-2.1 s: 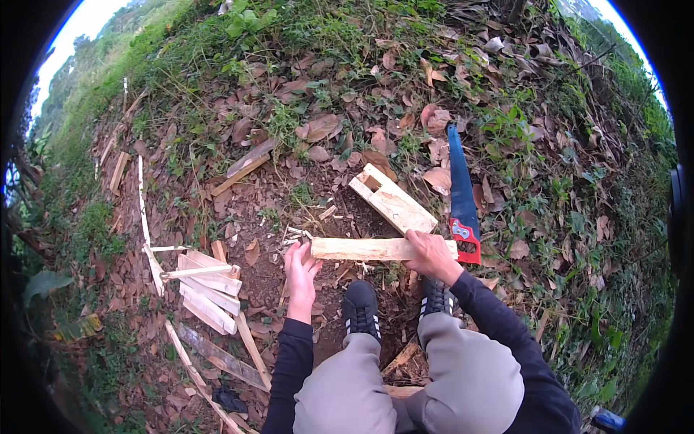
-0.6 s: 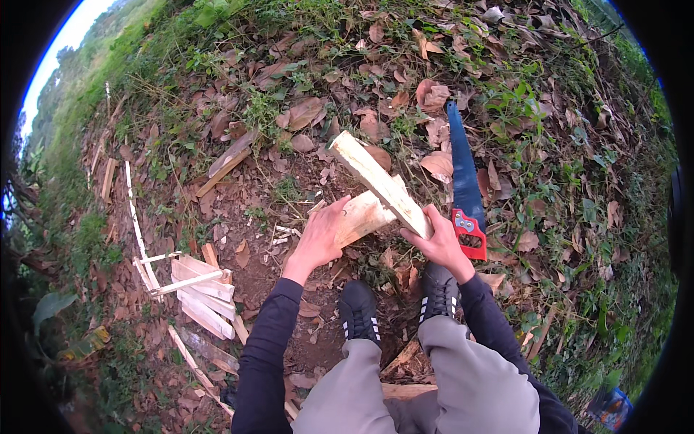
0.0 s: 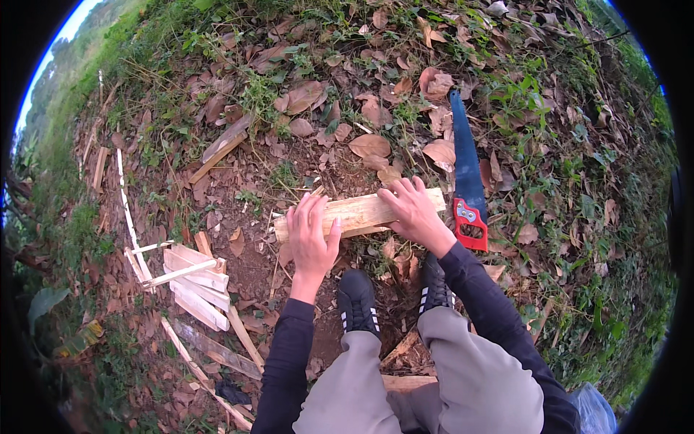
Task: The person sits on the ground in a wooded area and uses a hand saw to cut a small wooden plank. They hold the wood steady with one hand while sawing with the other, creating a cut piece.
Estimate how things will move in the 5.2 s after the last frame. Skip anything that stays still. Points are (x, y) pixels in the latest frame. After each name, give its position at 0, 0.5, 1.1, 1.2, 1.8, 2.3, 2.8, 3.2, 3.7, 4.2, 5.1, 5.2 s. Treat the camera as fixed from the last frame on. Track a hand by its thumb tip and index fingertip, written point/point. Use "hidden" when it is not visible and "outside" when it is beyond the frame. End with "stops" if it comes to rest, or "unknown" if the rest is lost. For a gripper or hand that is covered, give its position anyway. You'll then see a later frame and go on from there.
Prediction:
short pale wooden plank: (360, 213) (356, 204) (358, 213) (357, 215) (351, 198) (266, 228) stops
hand saw with red handle: (467, 179) (467, 180) (465, 176) (464, 175) (508, 171) (534, 171) (519, 159) (544, 179) (543, 184) (581, 202) (542, 279) (516, 283)
long wooden strip with bark edge: (232, 315) (232, 315) (232, 315) (232, 315) (232, 315) (232, 315) (253, 330) (257, 360) (265, 369) (354, 242) (337, 195) (343, 196)
left hand: (339, 220)/(326, 202) (347, 222)/(330, 200) (349, 232)/(332, 211) (349, 232)/(332, 211) (346, 223)/(316, 210) (230, 311)/(232, 311) (265, 337)/(258, 342) (266, 357)/(261, 361) (287, 418)/(274, 416) (351, 270)/(326, 267) (340, 204)/(327, 192) (348, 205)/(338, 188)
right hand: (391, 223)/(383, 194) (458, 226)/(466, 226) (452, 229)/(462, 229) (454, 229)/(463, 231) (525, 204)/(527, 213) (570, 187)/(562, 198) (563, 191)/(558, 208) (575, 207)/(570, 220) (563, 221)/(560, 232) (595, 275)/(585, 290) (520, 347)/(514, 360) (498, 346)/(493, 353)

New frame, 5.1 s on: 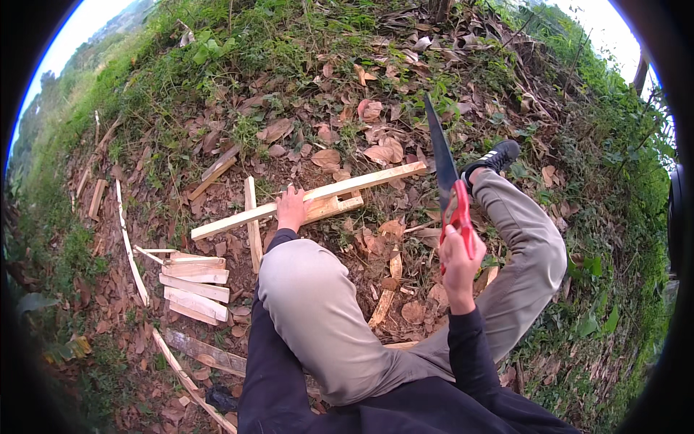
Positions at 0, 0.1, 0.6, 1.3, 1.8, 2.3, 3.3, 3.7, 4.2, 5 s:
hand saw with red handle: (450, 182) (440, 199) (404, 209) (382, 203) (381, 224) (404, 212) (380, 209) (386, 196) (398, 181) (414, 178)
long wooden strip with bark edge: (309, 196) (314, 196) (326, 194) (321, 201) (321, 202) (316, 198) (321, 202) (322, 201) (329, 196) (318, 206)
left hand: (311, 201)/(301, 193) (317, 200)/(309, 189) (324, 178)/(317, 182) (336, 188)/(333, 192) (333, 187)/(330, 191) (336, 180)/(331, 178) (336, 183)/(332, 189) (345, 196)/(334, 183) (342, 194)/(337, 182) (314, 225)/(308, 193)
right hand: (451, 228)/(453, 242) (441, 245)/(441, 255) (409, 255)/(418, 266) (390, 244)/(398, 252) (394, 271)/(400, 279) (411, 262)/(418, 271) (388, 255)/(399, 263) (402, 231)/(409, 243) (409, 219)/(412, 229) (422, 218)/(425, 227)

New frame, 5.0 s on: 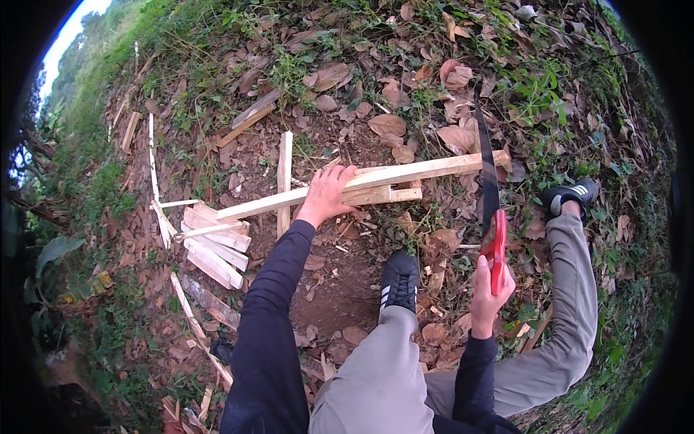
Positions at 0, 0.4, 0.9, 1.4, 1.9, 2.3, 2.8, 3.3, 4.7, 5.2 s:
short pale wooden plank: (284, 184) (284, 184) (284, 184) (285, 178) (276, 209) (310, 252) (399, 189) (397, 190) (383, 191) (382, 183)
notched wooden block: (371, 187) (379, 169) (370, 87) stops
hand saw with red handle: (491, 202) (484, 204) (495, 197) (497, 190) (426, 131) (414, 128) (446, 112) (443, 130) (415, 138) (451, 165)
long wooden strip with bark edge: (363, 180) (361, 174) (364, 125) (358, 163) (361, 170) (370, 172) (380, 181) (379, 175) (370, 191) (368, 210)
left hand: (352, 207)/(353, 167) (350, 192)/(355, 152) (353, 130)/(358, 113) (297, 179)/(274, 177) (287, 198)/(273, 201) (322, 261)/(302, 253) (397, 213)/(386, 190) (373, 181)/(377, 167) (392, 223)/(372, 209) (356, 278)/(347, 270)
right hand: (481, 259)/(481, 272) (474, 259)/(474, 273) (485, 261)/(482, 269) (480, 244)/(480, 253) (415, 191)/(418, 186) (419, 190)/(418, 186) (455, 189)/(458, 185) (440, 195)/(450, 189) (427, 195)/(428, 193) (462, 206)/(469, 206)

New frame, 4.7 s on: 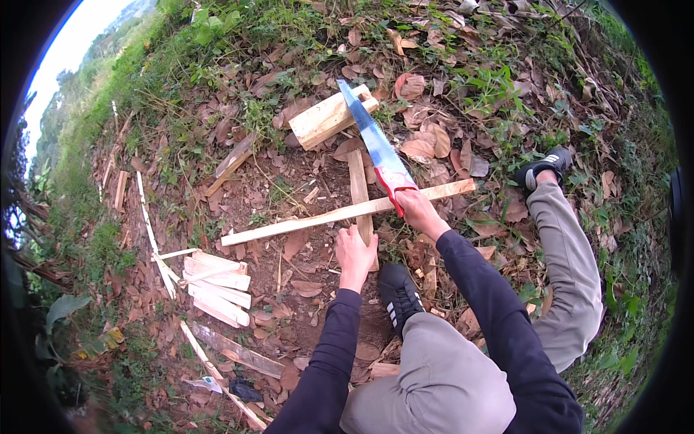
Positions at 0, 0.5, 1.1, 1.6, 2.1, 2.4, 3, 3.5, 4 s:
hand saw with red handle: (381, 154) (411, 170) (415, 201) (396, 236) (385, 230) (397, 228) (400, 237) (418, 230) (442, 213)
long wooden strip with bark edge: (349, 212) (345, 227) (325, 219) (348, 212) (356, 205) (356, 204) (356, 202) (362, 199) (375, 197)
left hand: (376, 237)/(355, 228) (351, 294)/(342, 289) (332, 215)/(324, 213) (360, 201)/(352, 209) (358, 201)/(346, 199) (352, 195)/(344, 195) (371, 199)/(352, 202) (369, 203)/(351, 196) (353, 146)/(330, 121)
right hand: (403, 205)/(403, 202) (430, 205)/(438, 203) (448, 256)/(454, 262) (402, 284)/(410, 296) (389, 282)/(400, 289) (405, 272)/(414, 281) (407, 283)/(416, 294) (421, 279)/(427, 290) (439, 276)/(443, 286)

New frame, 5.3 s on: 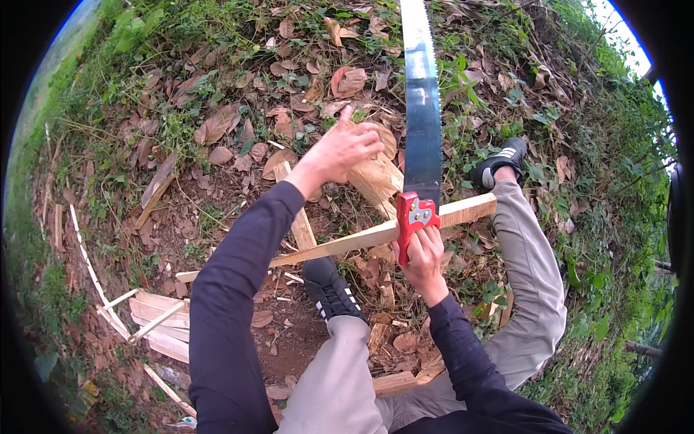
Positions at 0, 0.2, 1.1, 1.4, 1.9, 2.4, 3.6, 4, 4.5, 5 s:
hand saw with red handle: (422, 146) (421, 144) (376, 146) (361, 238) (346, 248) (340, 268) (348, 245) (361, 263) (367, 264) (342, 229)
long wooden strip with bark edge: (347, 243) (342, 242) (307, 209) (311, 209) (310, 208) (310, 204) stops
left hand: (346, 168)/(381, 146) (361, 170)/(374, 149) (292, 206)/(286, 214) (283, 201)/(282, 213) (284, 200)/(285, 210) (291, 198)/(288, 207) (302, 189)/(305, 206) stops
right hand: (399, 244)/(405, 233) (403, 236)/(411, 230) (379, 211)/(381, 204) (372, 291)/(380, 303) (365, 299)/(370, 306) (353, 332)/(367, 334) (369, 311)/(375, 317) (381, 325)/(387, 332) (383, 320)/(389, 326) (368, 291)/(373, 297)

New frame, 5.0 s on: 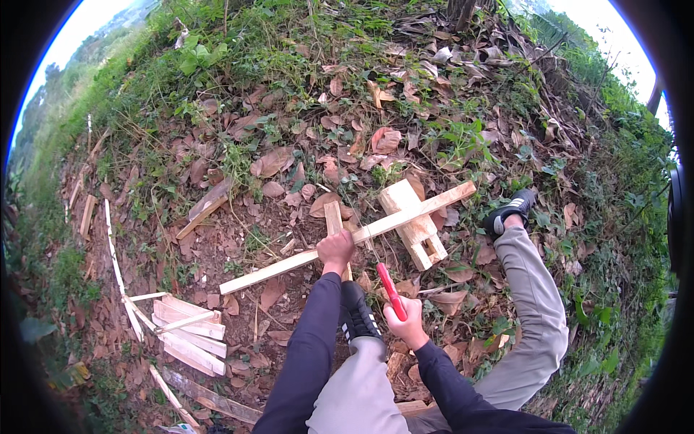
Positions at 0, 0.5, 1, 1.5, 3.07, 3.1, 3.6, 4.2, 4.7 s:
hand saw with red handle: (377, 260) (397, 292) (387, 291) (380, 263) (384, 276) (388, 287) (395, 314) (384, 267) (398, 311)
right hand: (394, 314)/(397, 320) (406, 337)/(412, 342) (396, 333)/(401, 339) (393, 320)/(397, 327) (394, 326)/(398, 333) (398, 337)/(402, 345) (400, 356)/(405, 362) (395, 321)/(400, 329) (406, 354)/(407, 358)

